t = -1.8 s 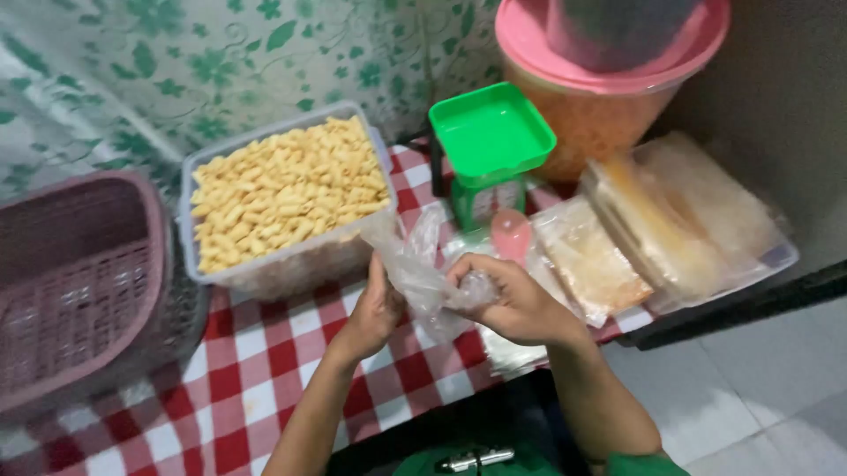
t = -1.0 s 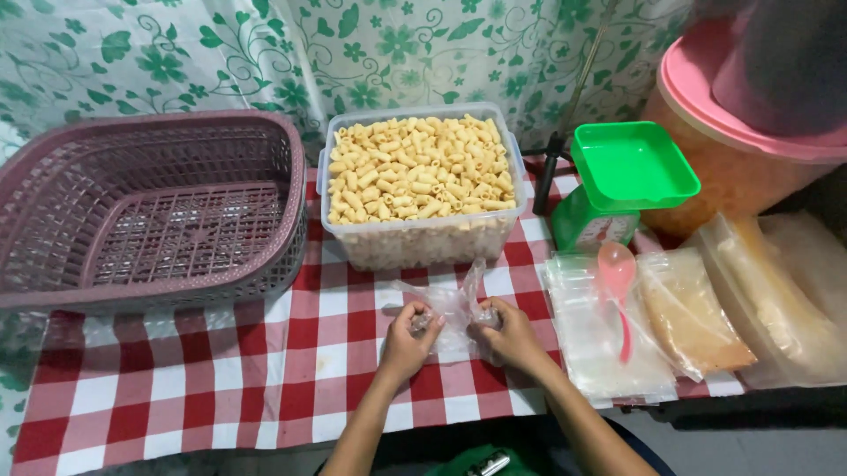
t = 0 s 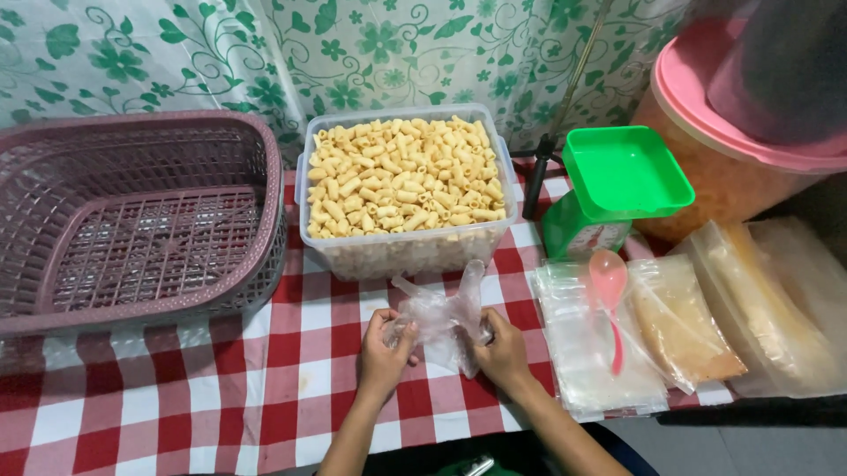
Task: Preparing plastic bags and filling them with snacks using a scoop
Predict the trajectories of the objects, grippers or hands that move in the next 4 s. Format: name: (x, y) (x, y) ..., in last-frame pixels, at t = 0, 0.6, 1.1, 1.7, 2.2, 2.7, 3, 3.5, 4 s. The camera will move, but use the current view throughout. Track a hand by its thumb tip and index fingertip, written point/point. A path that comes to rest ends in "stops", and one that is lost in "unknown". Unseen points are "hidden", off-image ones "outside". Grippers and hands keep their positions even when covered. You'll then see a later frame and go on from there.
clear disposable plastic glove: (441, 319) (441, 324) (438, 313) (502, 303) (488, 323) (516, 341) (494, 323) (475, 332) (476, 336)
left hand: (414, 324)/(402, 323) (407, 320)/(411, 345) (414, 336)/(404, 314) (354, 298)/(348, 294) (492, 343)/(487, 342) (475, 380)/(451, 324) (496, 402)/(473, 334) (454, 367)/(466, 322) (459, 360)/(468, 328)
right hand: (458, 330)/(469, 325) (455, 331)/(464, 329) (463, 334)/(470, 316) (554, 290)/(553, 280) (496, 352)/(498, 335) (507, 328)/(515, 320) (477, 333)/(473, 318) (469, 340)/(464, 309) (468, 337)/(462, 322)

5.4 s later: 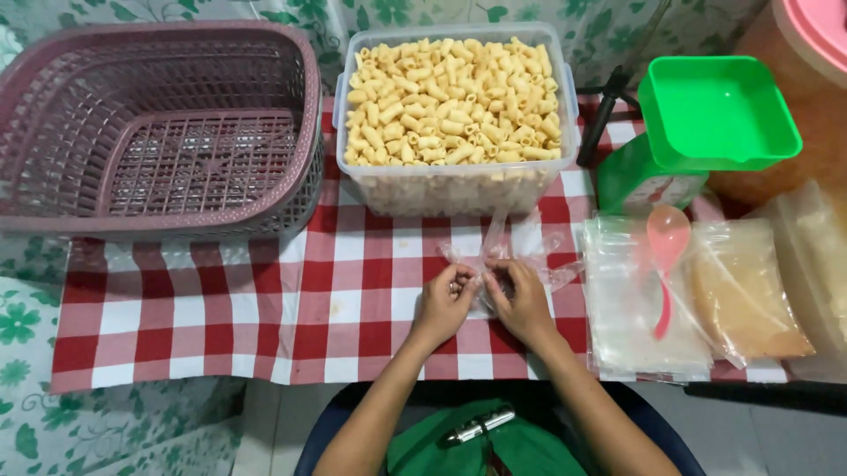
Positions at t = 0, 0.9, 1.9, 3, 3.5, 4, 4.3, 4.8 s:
clear disposable plastic glove: (500, 262) (503, 262) (504, 259) (504, 258) (490, 282) (478, 249) (514, 239) (528, 239)
left hand: (477, 282)/(476, 277) (481, 291)/(479, 287) (480, 288)/(479, 289) (480, 286)/(477, 288) (472, 274)/(468, 282) (487, 275)/(486, 263) (531, 295)/(539, 293) (506, 279)/(517, 264)
right hand: (484, 277)/(487, 267) (497, 281)/(499, 280) (489, 281)/(494, 287) (484, 284)/(493, 289) (478, 311)/(500, 277) (495, 284)/(483, 287) (497, 289)/(500, 287) (506, 290)/(514, 292)

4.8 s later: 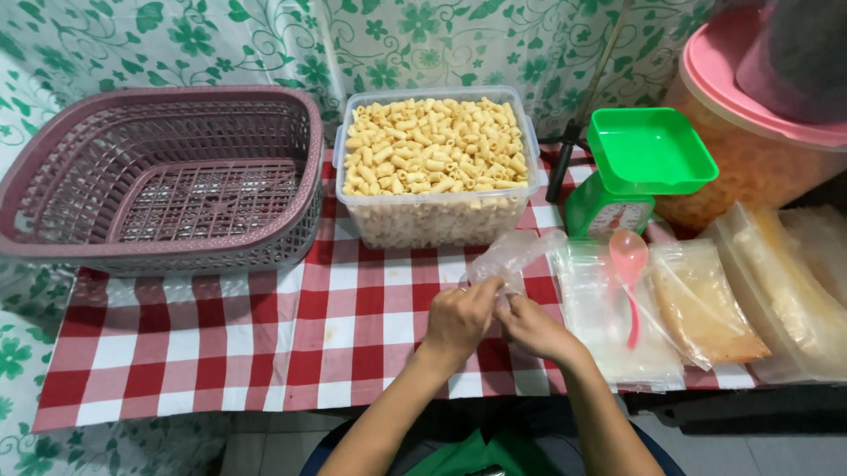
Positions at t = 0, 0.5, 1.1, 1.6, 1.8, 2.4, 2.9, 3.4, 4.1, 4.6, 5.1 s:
clear disposable plastic glove: (510, 262) (500, 252) (537, 257) (549, 253) (544, 260) (548, 247) (550, 255) (567, 269) (586, 217) (562, 211) hidden
left hand: (492, 297)/(501, 282) (494, 288)/(493, 281) (531, 307)/(530, 308) (549, 312)/(545, 321) (562, 312)/(557, 315) (543, 319)/(527, 325) (537, 323)/(539, 335) (553, 332)/(554, 344) (562, 301)/(566, 321) (543, 312)/(522, 316) (472, 277)/(460, 290)
right hand: (493, 312)/(501, 316) (496, 305)/(513, 302) (527, 279)/(556, 240) (543, 246)/(553, 214) (522, 240)/(513, 223) (583, 228)/(550, 205) (599, 232)/(543, 196) (643, 226)/(571, 183) (674, 176)/(614, 116) (553, 164)/(569, 144) (533, 202)/(555, 233)

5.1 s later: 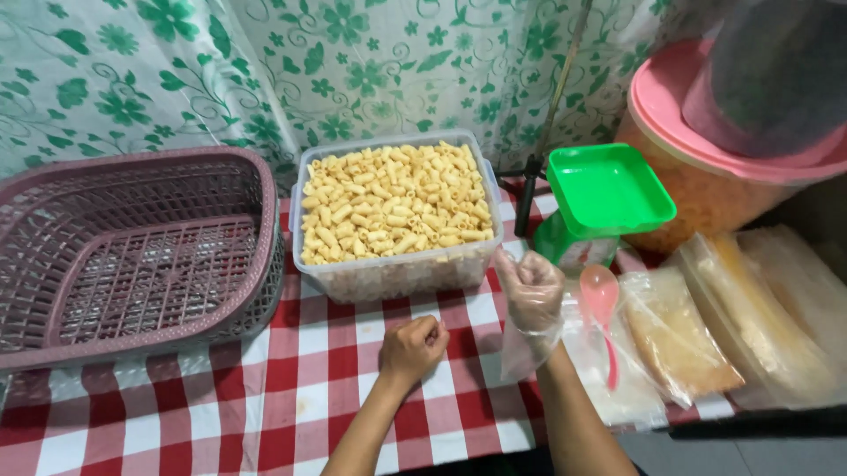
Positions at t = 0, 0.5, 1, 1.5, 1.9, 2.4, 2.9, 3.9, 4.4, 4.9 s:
small clear plastic bag: hidden hidden hidden (671, 318) (647, 299) (469, 341) (480, 329) (470, 339) (469, 350) (467, 338)
left hand: (443, 327)/(432, 343) (437, 329)/(427, 343) (438, 328)/(428, 342) (438, 327)/(429, 342) (443, 330)/(432, 342) (496, 369)/(433, 292) (494, 347)/(473, 287) (490, 375)/(468, 304) (503, 389)/(486, 317) (492, 377)/(496, 325)
right hand: (496, 253)/(520, 285) (543, 304)/(550, 293) (602, 335)/(646, 300) (598, 323)/(637, 290) (665, 308)/(667, 283) (466, 366)/(454, 354) (493, 333)/(494, 332) (476, 340)/(472, 356) (476, 348)/(470, 345) (487, 345)/(492, 344)

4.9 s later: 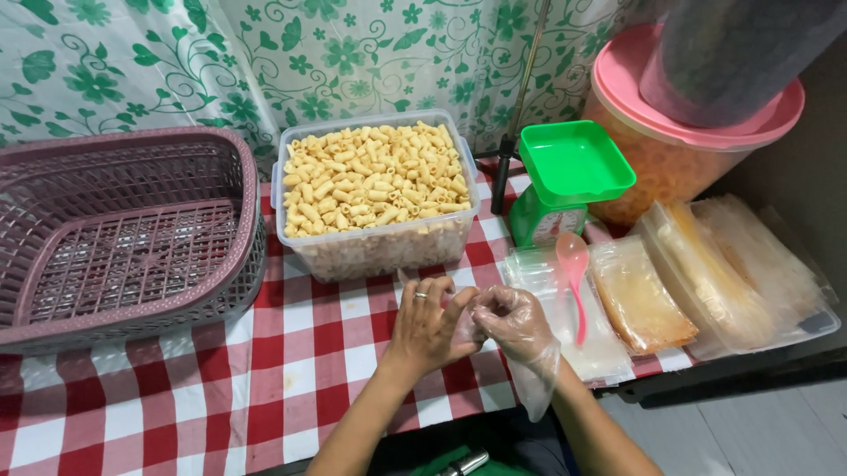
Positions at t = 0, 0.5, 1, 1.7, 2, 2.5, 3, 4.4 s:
small clear plastic bag: (447, 307) (450, 304) (464, 296) (455, 296) (458, 295) (447, 296) (444, 302) (435, 276)
left hand: (472, 344)/(474, 290) (491, 338)/(497, 300) (429, 276)/(420, 259) (406, 273)/(405, 279) (406, 278)/(406, 284) (396, 275)/(399, 279) (399, 286)/(397, 293) (377, 278)/(356, 267)
right hand: (467, 313)/(471, 312) (468, 322)/(461, 316) (488, 305)/(474, 292) (487, 306)/(481, 284) (496, 301)/(493, 283) (486, 315)/(485, 297) (487, 315)/(484, 292) (484, 276)/(478, 258)

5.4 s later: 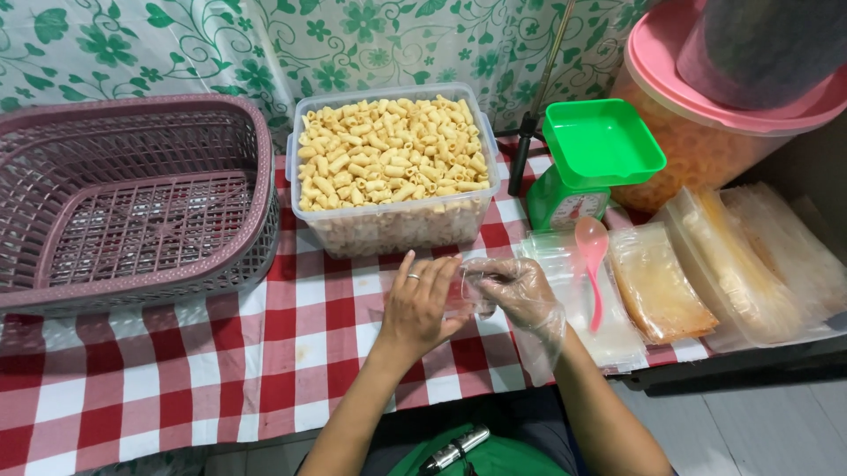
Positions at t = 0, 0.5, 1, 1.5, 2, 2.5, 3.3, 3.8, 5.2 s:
small clear plastic bag: (453, 288) (449, 292) (654, 253) (652, 271) (649, 266) (658, 276) stops
pink plastic scoop: (592, 258) (592, 258) (592, 258) (592, 258) (592, 258) (592, 258) (580, 247) (565, 254) (466, 225)
flat transparent plastic bag: hidden hidden hidden hidden hidden (559, 300) (555, 300) (544, 301) (422, 261)
left hand: (467, 313)/(459, 260) (471, 330)/(467, 245) (520, 309)/(519, 242) (546, 344)/(558, 298) (552, 348)/(559, 317) (548, 281)/(534, 264) (526, 268)/(515, 263) (518, 273)/(514, 274) (476, 295)/(443, 215)
right hand: (475, 285)/(468, 268) (493, 280)/(466, 273) (694, 285)/(697, 279) (662, 302)/(704, 281) (615, 275)/(640, 258) (564, 283)/(596, 279) (583, 280)/(589, 277) (554, 283)/(572, 284) (452, 264)/(461, 269)

